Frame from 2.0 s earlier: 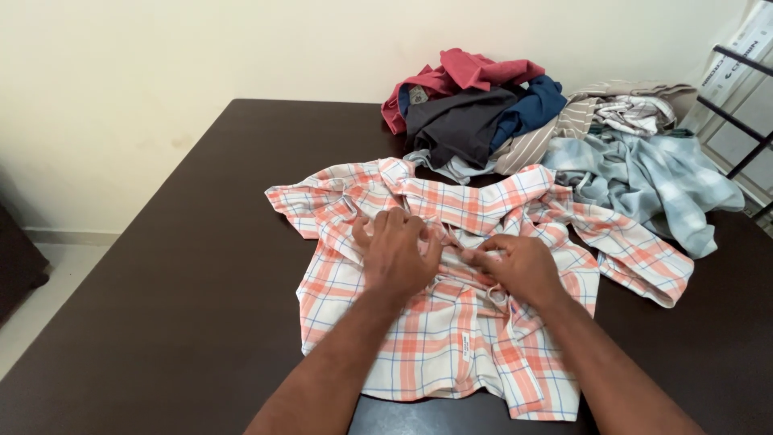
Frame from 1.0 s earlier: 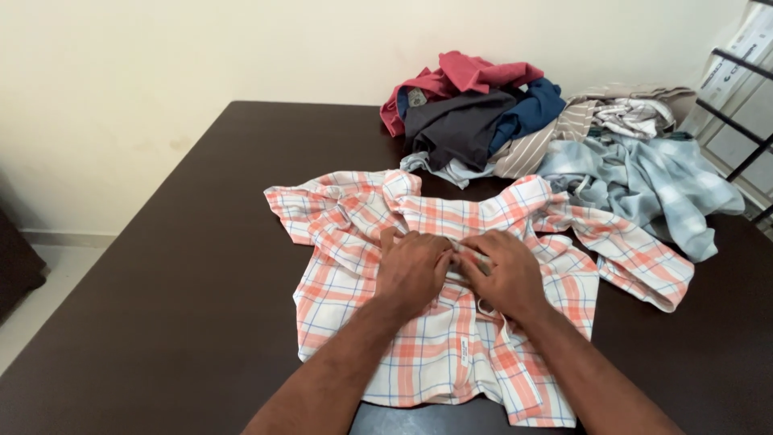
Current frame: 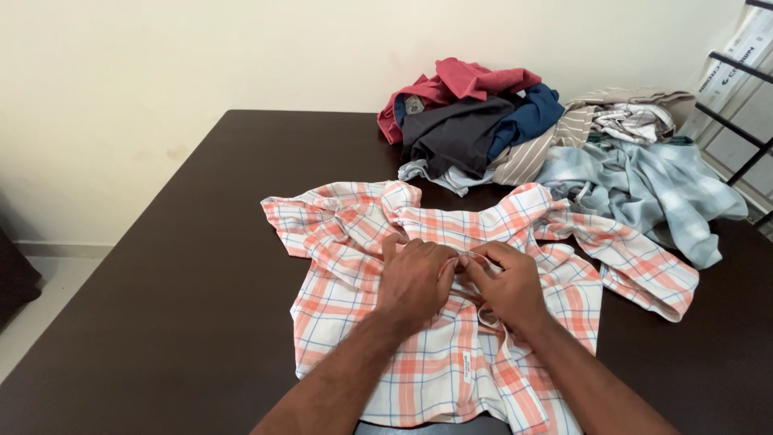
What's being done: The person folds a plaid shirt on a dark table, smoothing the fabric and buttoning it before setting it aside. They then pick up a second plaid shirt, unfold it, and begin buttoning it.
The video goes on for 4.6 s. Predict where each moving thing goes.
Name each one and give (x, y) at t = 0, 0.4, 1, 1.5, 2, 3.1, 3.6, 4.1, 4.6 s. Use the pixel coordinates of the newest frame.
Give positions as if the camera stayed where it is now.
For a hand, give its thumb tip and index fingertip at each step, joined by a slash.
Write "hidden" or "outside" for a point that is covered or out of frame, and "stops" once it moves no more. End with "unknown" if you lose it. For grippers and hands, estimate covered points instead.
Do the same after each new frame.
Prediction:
left hand: (456, 266)/(454, 261) (451, 268)/(453, 266) (447, 271)/(452, 266) (449, 269)/(458, 263) (461, 274)/(461, 263) (469, 278)/(475, 265) (460, 269)/(445, 262) (415, 216)/(399, 213) (435, 273)/(449, 243)
right hand: (464, 264)/(469, 260) (468, 263)/(465, 257) (468, 259)/(467, 262) (471, 259)/(465, 270) (476, 253)/(466, 264) (489, 252)/(494, 260) (501, 241)/(493, 248) (453, 283)/(474, 285) (475, 302)/(503, 302)

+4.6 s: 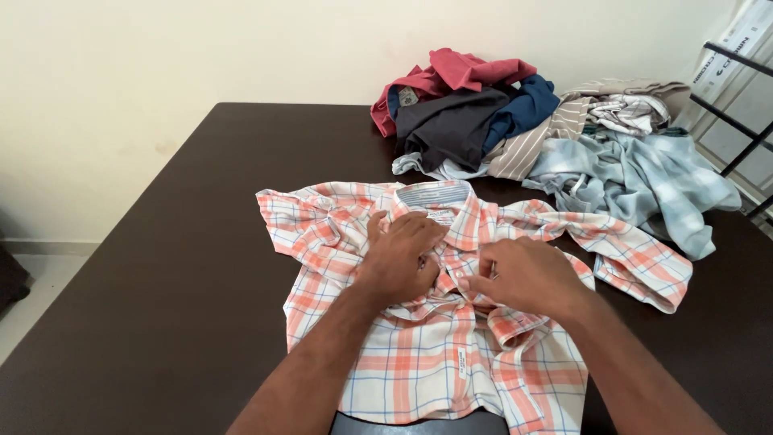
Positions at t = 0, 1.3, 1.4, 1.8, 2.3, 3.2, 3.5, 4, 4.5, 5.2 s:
left hand: (428, 263)/(442, 232) (466, 260)/(449, 242) (464, 256)/(451, 249) (451, 254)/(447, 251) (452, 252)/(449, 242) (446, 252)/(443, 250) (420, 230)/(419, 243) (432, 251)/(433, 228) (446, 251)/(437, 235) (448, 257)/(445, 242)
right hand: (468, 291)/(496, 291) (474, 246)/(466, 245) (473, 244)/(467, 245) (463, 250)/(470, 243) (472, 245)/(462, 252) (456, 250)/(453, 254) (482, 242)/(475, 249) (483, 243)/(479, 249) (483, 236)/(488, 216) (454, 251)/(460, 244)

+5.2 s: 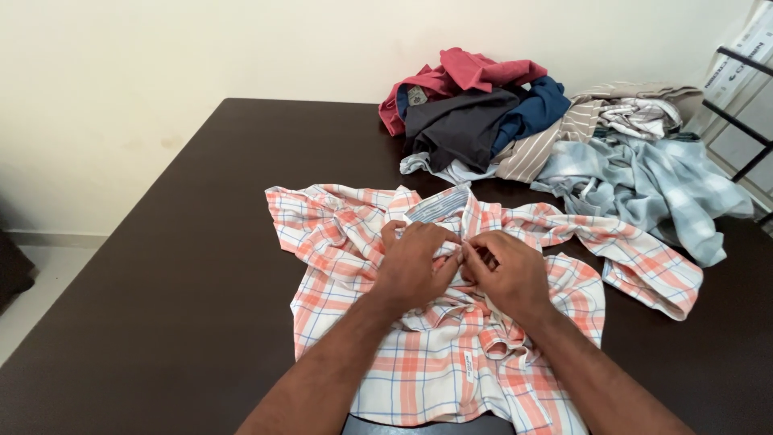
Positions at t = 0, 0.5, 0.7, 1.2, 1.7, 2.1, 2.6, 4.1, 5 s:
left hand: (457, 259)/(454, 243) (459, 264)/(452, 250) (460, 267)/(452, 254) (451, 265)/(445, 258) (449, 268)/(444, 259) (448, 269)/(444, 262) (460, 268)/(450, 257) (454, 268)/(452, 254) (446, 262)/(461, 260)
right hand: (464, 253)/(470, 246) (474, 249)/(470, 249) (471, 252)/(466, 247) (460, 264)/(465, 253) (465, 261)/(460, 248) (476, 267)/(460, 251) (468, 257)/(467, 250) (469, 261)/(466, 255) (478, 248)/(474, 252)

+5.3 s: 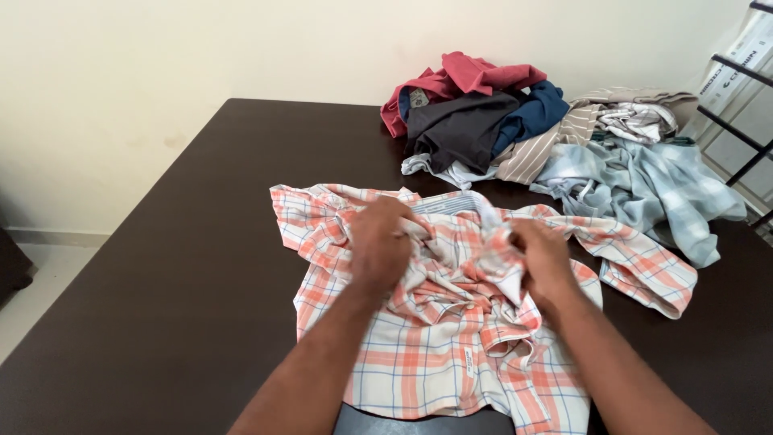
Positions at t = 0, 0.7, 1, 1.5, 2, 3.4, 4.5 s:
orange and white plaid shirt: (458, 298) (456, 296) (452, 289) (446, 293) (399, 291) (299, 245) (245, 230)
light blue plaid shirt: (641, 188) (641, 188) (641, 188) (641, 188) (641, 188) hidden (618, 197)
left hand: (403, 226)/(411, 221) (447, 270)/(435, 259) (400, 222)/(388, 235) (386, 221)/(338, 187) (404, 234)/(355, 190) (443, 247)/(438, 236) (411, 225)/(409, 212)
right hand: (513, 227)/(504, 231) (495, 265)/(533, 194) (559, 237)/(552, 205) (507, 273)/(543, 270) (405, 276)/(396, 239) (449, 244)/(450, 237) (546, 217)/(553, 223)

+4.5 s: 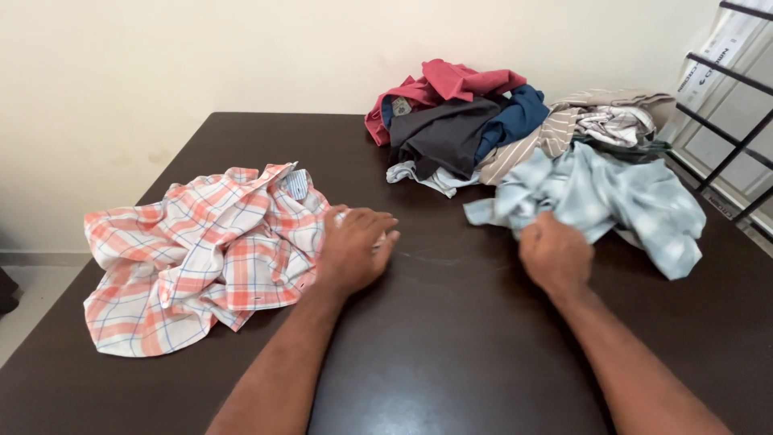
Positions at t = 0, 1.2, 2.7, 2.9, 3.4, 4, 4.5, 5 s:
light blue plaid shirt: (598, 203) (494, 228) (483, 269) (459, 265) (457, 276) (478, 297) (480, 297) (490, 292)
left hand: (394, 237)/(392, 224) (317, 216)/(319, 199) (411, 237)/(422, 223) (550, 323)/(508, 240) (441, 266)/(440, 247) (393, 241)/(421, 218) (386, 268)/(421, 225) (368, 265)/(385, 244)
right hand: (531, 224)/(539, 229) (486, 250)/(493, 238) (556, 270)/(556, 248) (529, 243)/(522, 228) (521, 231)/(505, 190) (515, 245)/(511, 246) (539, 202)/(484, 210) (540, 209)/(526, 220)

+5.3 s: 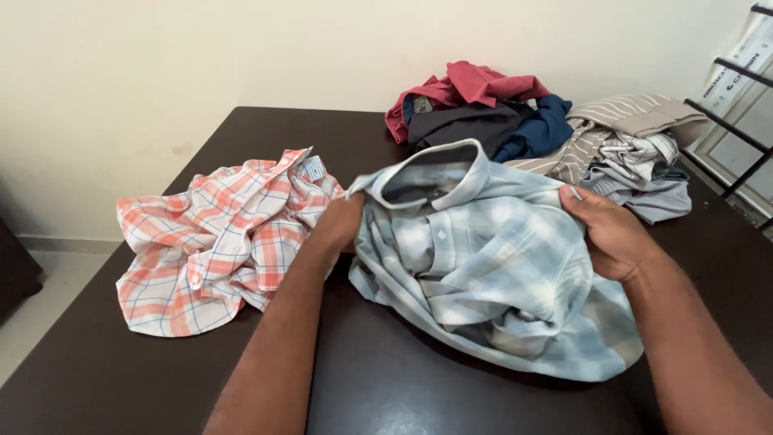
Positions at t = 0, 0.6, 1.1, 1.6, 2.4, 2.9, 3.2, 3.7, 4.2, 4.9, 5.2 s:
light blue plaid shirt: (493, 260) (511, 342) (501, 249) (474, 247) (477, 235) (480, 227) (484, 225) (488, 228) (490, 221) (481, 230) (484, 228)
left hand: (360, 195)/(361, 201) (474, 291)/(492, 295) (353, 162)/(348, 150) (450, 261)/(441, 252) (443, 283)/(444, 259) (389, 234)/(366, 242) (398, 217)/(372, 228) (604, 263)/(579, 212) (496, 133)/(515, 127) (545, 241)/(498, 170) (529, 228)/(512, 175)
right hand: (560, 192)/(540, 194) (556, 275)/(536, 276) (607, 121)/(618, 122) (506, 337)/(487, 287) (508, 269)/(516, 254) (562, 240)/(578, 234) (664, 176)/(632, 177) (681, 177)/(614, 197) (604, 241)/(610, 179) (671, 183)/(641, 177) (689, 195)/(656, 184)

